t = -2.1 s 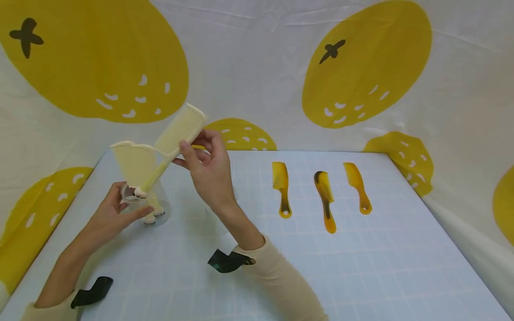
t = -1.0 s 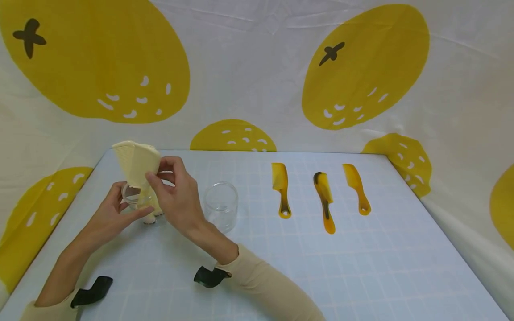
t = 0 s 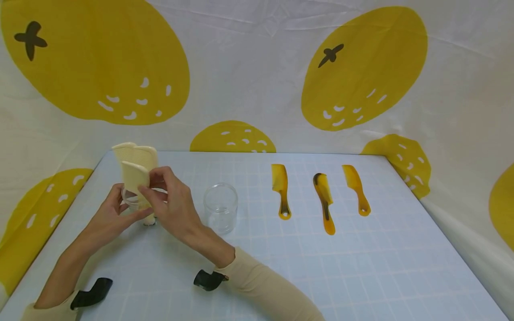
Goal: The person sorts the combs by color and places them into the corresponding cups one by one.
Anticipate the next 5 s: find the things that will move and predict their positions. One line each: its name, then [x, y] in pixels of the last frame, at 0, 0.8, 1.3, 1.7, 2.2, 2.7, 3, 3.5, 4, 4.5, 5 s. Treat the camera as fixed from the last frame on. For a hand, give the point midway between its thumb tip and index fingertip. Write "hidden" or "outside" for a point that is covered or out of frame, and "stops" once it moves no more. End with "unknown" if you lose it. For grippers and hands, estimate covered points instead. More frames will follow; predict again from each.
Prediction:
left hand: [139, 198] [138, 199] [135, 201] [132, 219] [155, 238] [187, 230] [198, 222] [210, 211] [218, 205] stops
right hand: [138, 184] [142, 202] [149, 215] [162, 218] [196, 207] [229, 186] [245, 178] [264, 169] [275, 167] [284, 170] [282, 177]

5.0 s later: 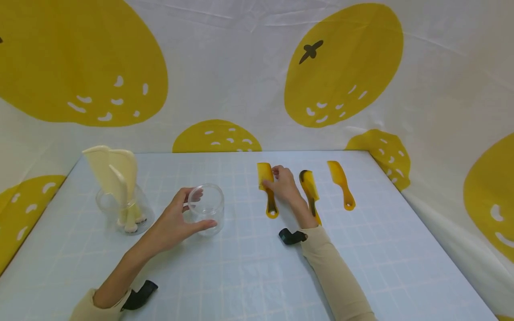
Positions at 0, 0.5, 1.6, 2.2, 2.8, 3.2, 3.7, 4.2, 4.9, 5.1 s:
amber comb with dark handle and hole: [268, 189] [269, 189] [268, 188] [264, 180] [257, 168] [257, 158] [256, 151] [241, 158] [223, 172] [218, 180]
right hand: [267, 176] [265, 180] [263, 180] [260, 170] [257, 161] [258, 154] [259, 149] [242, 159] [225, 172] [222, 176]

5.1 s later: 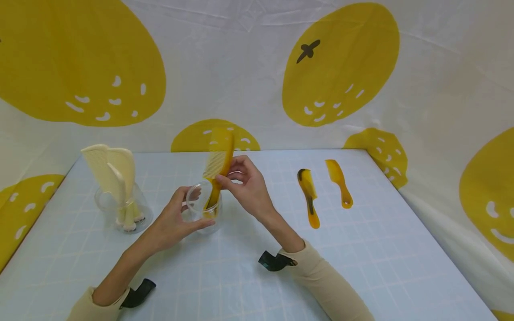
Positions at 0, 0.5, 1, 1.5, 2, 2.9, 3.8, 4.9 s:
amber comb with dark handle and hole: [216, 177] [212, 185] [205, 193] stops
right hand: [220, 174] [213, 183] [217, 183] [246, 166] [275, 157] [301, 166] [302, 177] [300, 177]

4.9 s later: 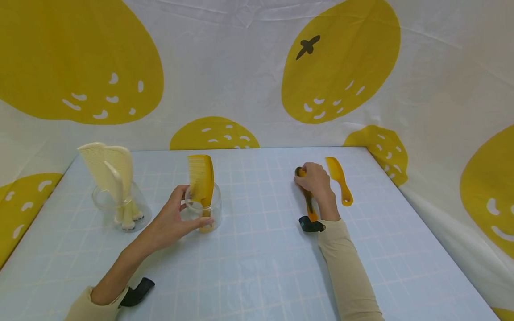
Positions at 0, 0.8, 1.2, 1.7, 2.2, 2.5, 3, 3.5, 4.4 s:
amber comb with dark-streaked spine: [307, 193] [305, 191] [301, 187] [295, 184] [286, 177] [280, 170] [274, 161] [264, 155] [234, 160]
right hand: [300, 175] [292, 169] [289, 169] [285, 162] [285, 154] [286, 148] [287, 141] [286, 135] [259, 144]

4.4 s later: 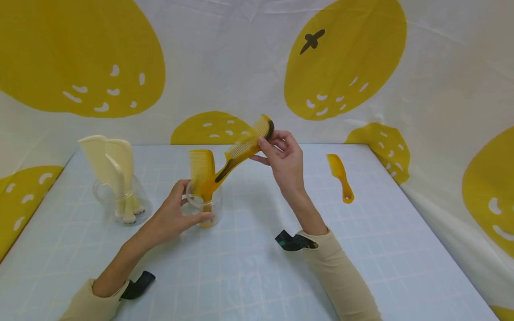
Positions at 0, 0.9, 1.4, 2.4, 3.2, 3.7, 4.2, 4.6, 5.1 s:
amber comb with dark-streaked spine: [236, 156] [216, 177] [211, 184] stops
right hand: [261, 140] [230, 162] [220, 173] [249, 161] [300, 141] [320, 145] [342, 153] [345, 162] [342, 167]

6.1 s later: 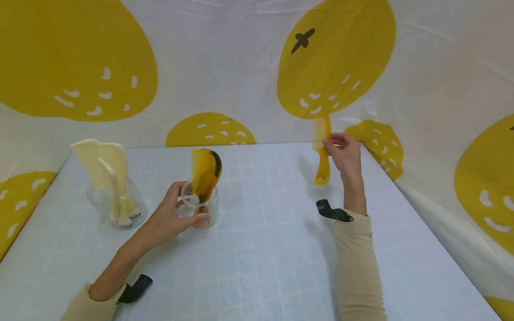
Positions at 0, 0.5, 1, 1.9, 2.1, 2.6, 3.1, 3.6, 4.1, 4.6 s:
plain amber comb: [324, 150] [307, 143] [292, 145] [256, 158] [250, 161] [234, 153] [222, 157] [211, 167] [204, 184] [204, 186]
right hand: [328, 137] [312, 132] [297, 131] [260, 144] [255, 147] [243, 143] [229, 152] [217, 164] [211, 181] [222, 181]

